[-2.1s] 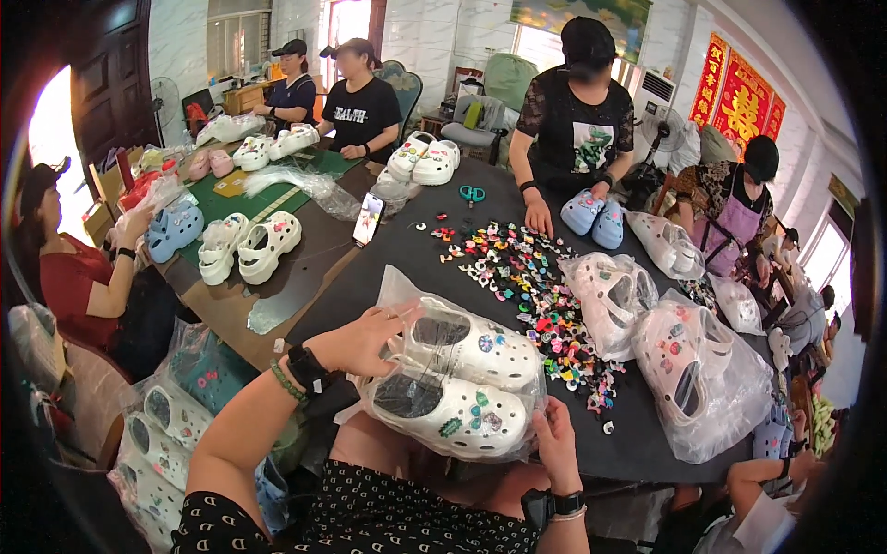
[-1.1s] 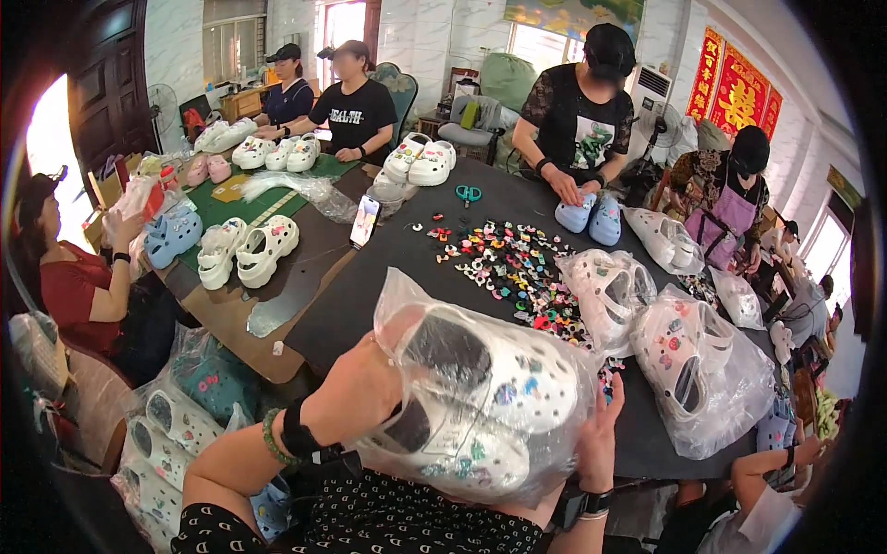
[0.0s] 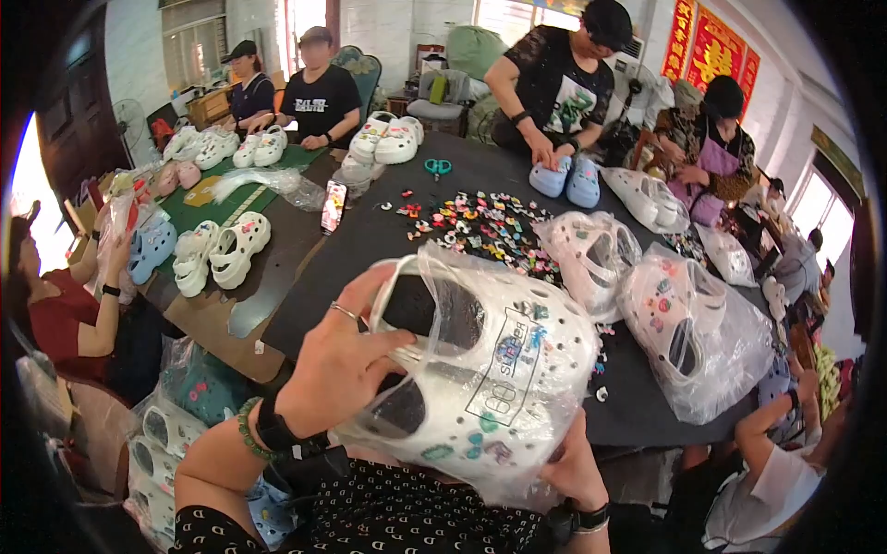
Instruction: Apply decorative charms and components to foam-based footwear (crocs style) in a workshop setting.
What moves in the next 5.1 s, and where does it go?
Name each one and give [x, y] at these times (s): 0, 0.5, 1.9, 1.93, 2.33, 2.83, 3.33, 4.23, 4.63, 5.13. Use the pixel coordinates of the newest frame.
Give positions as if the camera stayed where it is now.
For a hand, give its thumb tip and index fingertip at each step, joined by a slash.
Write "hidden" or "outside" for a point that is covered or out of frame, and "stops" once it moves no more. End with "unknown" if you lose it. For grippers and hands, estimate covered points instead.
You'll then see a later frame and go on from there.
white clog with green charms: [450, 422] [409, 372] [426, 351] stops
white clog with blue charms: [482, 321] [417, 288] [444, 279] stops
clear plastic bag: [492, 377] [695, 354] [477, 494] [479, 492] [505, 411] [464, 417] [465, 420] [457, 411] [400, 254] [420, 253]
left hand: [387, 361]/[409, 343] [350, 328]/[361, 308] [438, 514]/[441, 506] [439, 515]/[441, 505] [432, 427]/[455, 384] [465, 433]/[443, 391] [431, 434]/[461, 425] [466, 452]/[464, 397] [394, 272]/[396, 254] [414, 269]/[425, 265]
right hand: [525, 468]/[559, 398] [727, 440]/[727, 429] [484, 500]/[464, 441] [484, 497]/[462, 447] [535, 418]/[545, 405] [473, 460]/[471, 437] [463, 464]/[487, 429] [465, 452]/[469, 434] [532, 398]/[533, 376] [546, 392]/[550, 378]

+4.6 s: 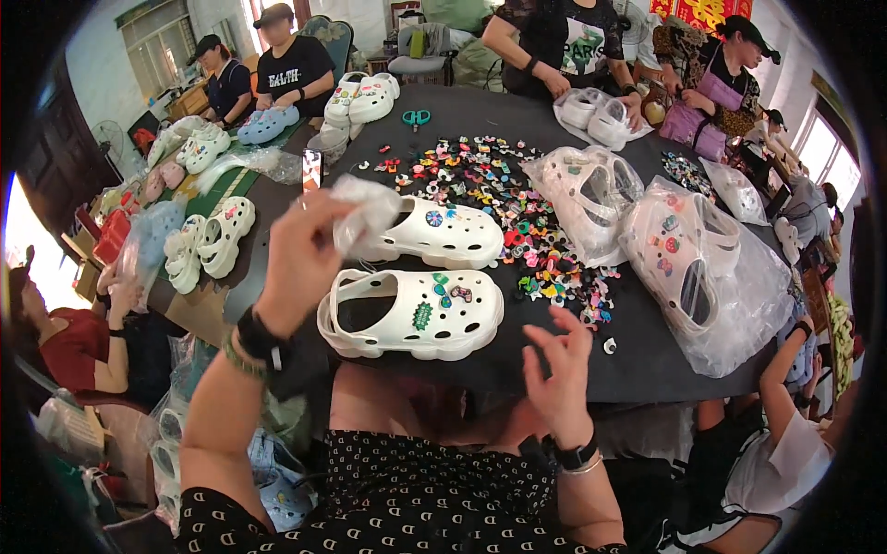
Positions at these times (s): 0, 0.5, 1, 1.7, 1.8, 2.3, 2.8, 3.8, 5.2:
clear plastic bag: [363, 212] [399, 208] stops
left hand: [358, 232]/[358, 212] [394, 225]/[406, 219] [386, 226]/[389, 216] [384, 215]/[387, 189] [390, 236]/[378, 226] [413, 322]/[400, 306] [440, 310]/[420, 307] [426, 314]/[402, 312] [426, 309]/[397, 311]
right hand: [531, 354]/[529, 331] [549, 345]/[552, 330] [548, 348]/[551, 332] [546, 343]/[550, 328] [549, 344]/[554, 330] [553, 343]/[557, 327] [508, 325]/[525, 284] [459, 311]/[459, 290] [463, 289]/[470, 277]

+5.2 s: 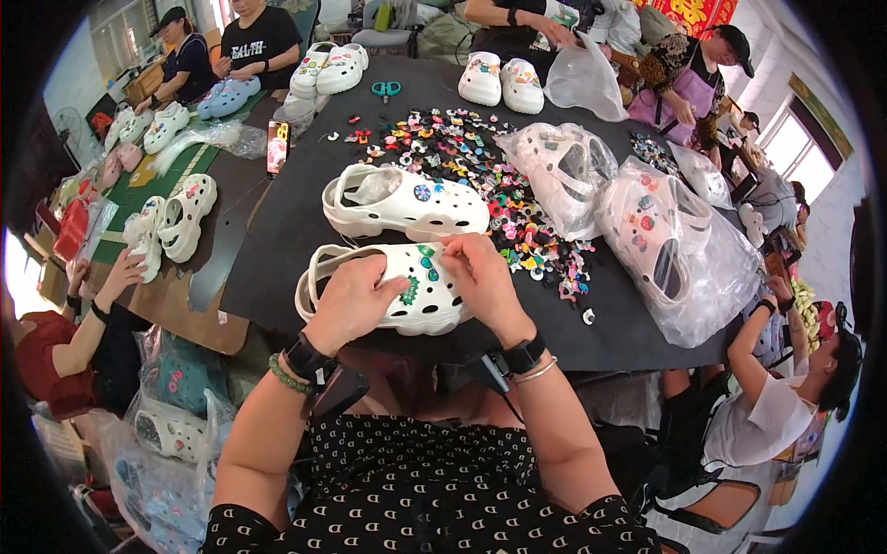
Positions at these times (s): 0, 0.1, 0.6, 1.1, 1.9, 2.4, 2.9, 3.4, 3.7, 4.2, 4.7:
left hand: [407, 285]/[376, 288] [408, 286]/[377, 288] [408, 286]/[379, 287] [409, 286]/[381, 288] [408, 284]/[380, 286] [409, 283]/[380, 286] [406, 284]/[379, 287] [399, 283]/[385, 283] [406, 280]/[404, 275] [409, 276]/[418, 272] [409, 275]/[420, 270]
right hand: [443, 263]/[451, 251] [442, 283]/[453, 259] [445, 284]/[450, 255] [446, 271]/[441, 250] [453, 249]/[451, 248] [444, 270]/[439, 257] [512, 251]/[513, 242] [510, 271]/[523, 259] [520, 275]/[531, 265] [535, 270]/[539, 267] [521, 256]/[525, 238]

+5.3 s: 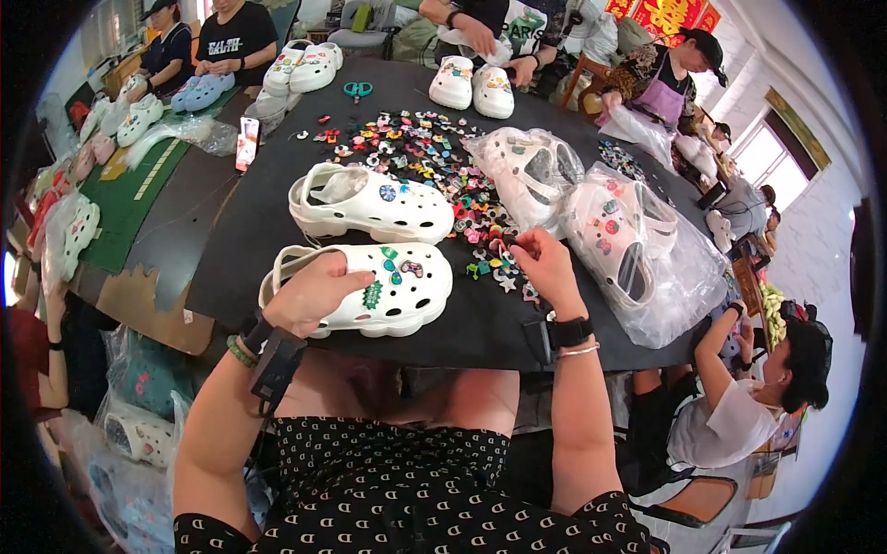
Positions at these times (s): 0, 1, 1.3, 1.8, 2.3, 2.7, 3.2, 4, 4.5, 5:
small pale shoe charm: hidden hidden hidden hidden [477, 257] [400, 303] hidden hidden hidden hidden
left hand: [369, 277]/[381, 269] [373, 273]/[375, 271] [372, 275]/[378, 268] [371, 275]/[381, 267] [375, 285]/[382, 272] [374, 283]/[382, 275] [376, 285]/[385, 273] [378, 294]/[379, 273] [380, 298]/[387, 275] [380, 312]/[387, 283]
right hand: [513, 250]/[519, 245] [505, 267]/[512, 259] [529, 262]/[532, 258] [514, 267]/[521, 258] [480, 264]/[476, 250] [407, 308]/[408, 295] [404, 301]/[408, 285] [403, 307]/[387, 242] [399, 304]/[405, 293] [403, 303]/[377, 245]

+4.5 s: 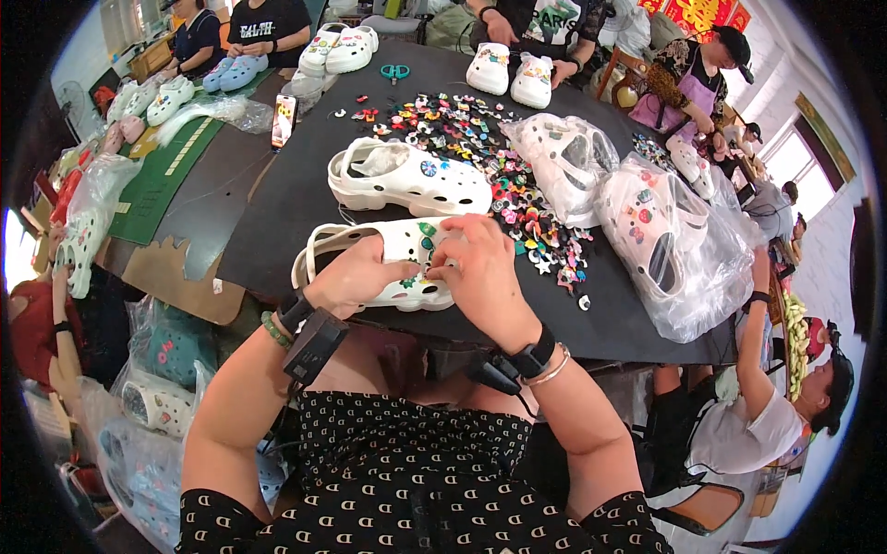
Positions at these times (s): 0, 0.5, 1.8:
white clog with green charms: [395, 262] [387, 270] [356, 234]
left hand: [417, 271]/[425, 249] [417, 285]/[425, 257] [403, 159]/[382, 151]
right hand: [435, 278]/[442, 267] [439, 277]/[417, 219] [465, 323]/[464, 293]

